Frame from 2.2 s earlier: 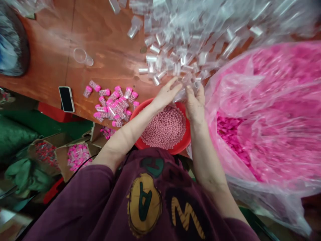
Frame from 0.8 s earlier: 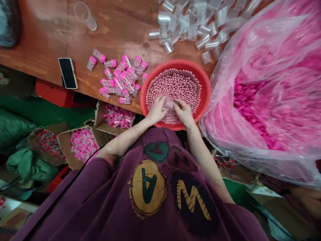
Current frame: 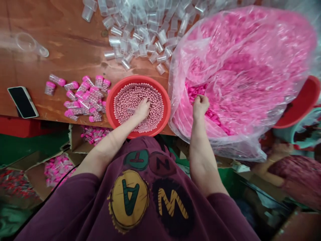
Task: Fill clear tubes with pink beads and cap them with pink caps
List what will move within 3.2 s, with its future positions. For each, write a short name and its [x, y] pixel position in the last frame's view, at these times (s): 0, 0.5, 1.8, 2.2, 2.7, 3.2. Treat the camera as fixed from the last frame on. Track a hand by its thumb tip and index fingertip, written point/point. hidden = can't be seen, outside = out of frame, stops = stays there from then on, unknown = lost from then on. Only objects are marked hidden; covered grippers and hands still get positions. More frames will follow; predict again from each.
clear plastic tube: [147, 102] [146, 103] [139, 113] [141, 114] [142, 116] [141, 117]
pink cap: hidden [199, 96] [144, 110] stops
left hand: [147, 108]/[152, 107] [148, 105]/[151, 100] [143, 115]/[143, 115] [143, 114]/[143, 115] [141, 111]/[144, 113] [145, 113]/[144, 115]

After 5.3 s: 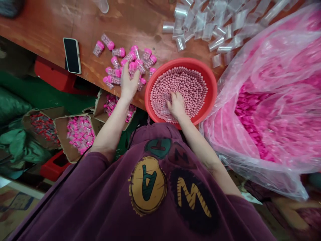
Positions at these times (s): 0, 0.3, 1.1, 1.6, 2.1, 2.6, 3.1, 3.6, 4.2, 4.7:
clear plastic tube: [168, 97] [170, 96] [167, 82] [182, 99] [191, 98] [188, 105] [170, 103] [168, 101] [177, 101] [177, 102]
pink cap: hidden hidden hidden [237, 96] [220, 97] [201, 99] [179, 101] [179, 95] [179, 97] [179, 99]
right hand: [166, 100]/[167, 94] [173, 95]/[170, 95] [185, 101]/[185, 99] [233, 92]/[232, 93] [249, 110]/[252, 110] [196, 99]/[195, 96] [186, 95]/[186, 94] [177, 94]/[177, 96] [182, 97]/[180, 94] [182, 98]/[179, 97]

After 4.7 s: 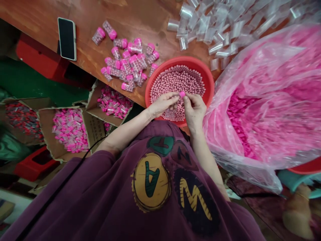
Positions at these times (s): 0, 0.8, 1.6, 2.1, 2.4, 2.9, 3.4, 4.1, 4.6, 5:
clear plastic tube: [178, 99] [174, 100] [176, 105] [156, 82] [143, 60] hidden hidden hidden hidden hidden
pink cap: [182, 94] [181, 98] [180, 100] [160, 75] hidden hidden hidden hidden hidden hidden
clear plastic tube: hidden hidden hidden hidden [166, 103] [168, 100] [165, 101] [164, 81] [181, 98] [184, 97]
left hand: [182, 96]/[182, 97] [181, 98]/[180, 98] [177, 99]/[179, 99] [161, 78]/[162, 79] [153, 69]/[155, 62] [165, 100]/[166, 100] [161, 99]/[166, 91] [163, 87]/[166, 85] [180, 105]/[185, 99] [185, 103]/[188, 97]
right hand: [183, 95]/[180, 94] [186, 102]/[189, 93] [169, 108]/[175, 96] [165, 107]/[167, 99] [166, 112]/[166, 109] [168, 103]/[167, 98] [167, 101]/[168, 102] [179, 101]/[177, 105] [189, 107]/[187, 109] [196, 99]/[193, 96]

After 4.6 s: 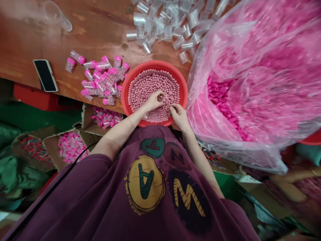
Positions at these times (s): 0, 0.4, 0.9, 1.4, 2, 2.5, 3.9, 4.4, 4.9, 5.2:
clear plastic tube: [161, 98] [159, 98] [142, 102] [158, 107] [162, 101] [157, 101] [157, 99] [158, 103] [156, 106] [156, 106]
pink cap: hidden hidden hidden hidden [224, 97] [161, 100] [163, 95] [161, 100] [159, 104] [159, 104]
left hand: [162, 104]/[165, 97] [160, 103]/[164, 97] [146, 94]/[144, 100] [162, 100]/[159, 105] [161, 96]/[166, 95] [163, 102]/[163, 98] [160, 102]/[162, 98] [161, 102]/[161, 99] [164, 106]/[161, 106] [162, 105]/[161, 104]
right hand: [167, 106]/[168, 107] [169, 97]/[167, 95] [153, 116]/[153, 111] [211, 89]/[207, 86] [217, 95]/[220, 92] [163, 105]/[162, 98] [161, 98]/[161, 93] unknown

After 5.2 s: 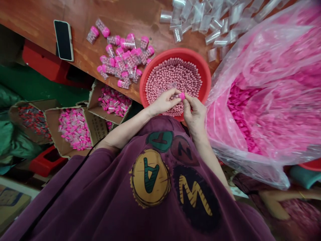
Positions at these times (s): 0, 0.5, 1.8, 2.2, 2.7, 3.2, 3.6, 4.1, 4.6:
clear plastic tube: [177, 98] [175, 101] [176, 101] [169, 103] [136, 69] hidden hidden hidden hidden
pink cap: [182, 96] [179, 98] [179, 96] [172, 98] [140, 64] hidden hidden hidden hidden
clear plastic tube: hidden hidden hidden hidden [177, 92] [172, 89] [173, 82] [182, 87] [183, 91]
left hand: [184, 98]/[183, 97] [183, 96]/[178, 97] [179, 99]/[177, 98] [174, 100]/[171, 99] [143, 71]/[141, 64] [169, 87]/[172, 88] [171, 83]/[173, 85] [180, 92]/[185, 85] [187, 85]/[190, 87]
right hand: [182, 99]/[179, 95] [181, 99]/[176, 95] [170, 104]/[177, 94] [164, 106]/[169, 99] [170, 93]/[175, 87] [173, 89]/[172, 91] [181, 90]/[179, 87] [242, 89]/[238, 91] [228, 96]/[233, 96]

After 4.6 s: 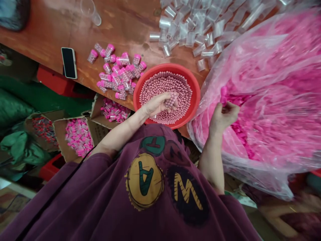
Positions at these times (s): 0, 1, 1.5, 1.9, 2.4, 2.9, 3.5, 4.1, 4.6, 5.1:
clear plastic tube: [172, 101] [170, 103] [166, 108] [165, 105] [166, 107] [167, 111] [174, 112] [170, 113] [141, 92] hidden
pink cap: [224, 96] [177, 94] [168, 99] [168, 98] [168, 100] [172, 106] [176, 106] [172, 108] [144, 87] hidden
left hand: [174, 96]/[178, 97] [173, 108]/[172, 104] [168, 104]/[170, 106] [170, 103]/[169, 104] [173, 105]/[171, 105] [173, 106]/[169, 110] [176, 109]/[175, 109] [172, 109]/[171, 113] [146, 91]/[147, 91] [163, 102]/[168, 103]
right hand: [219, 103]/[224, 103] [178, 100]/[178, 95] [174, 104]/[169, 101] [169, 102]/[170, 99] [171, 109]/[166, 105] [166, 111]/[169, 99] [163, 115]/[171, 99] [163, 114]/[170, 108] [159, 110]/[164, 100] [167, 107]/[165, 100]

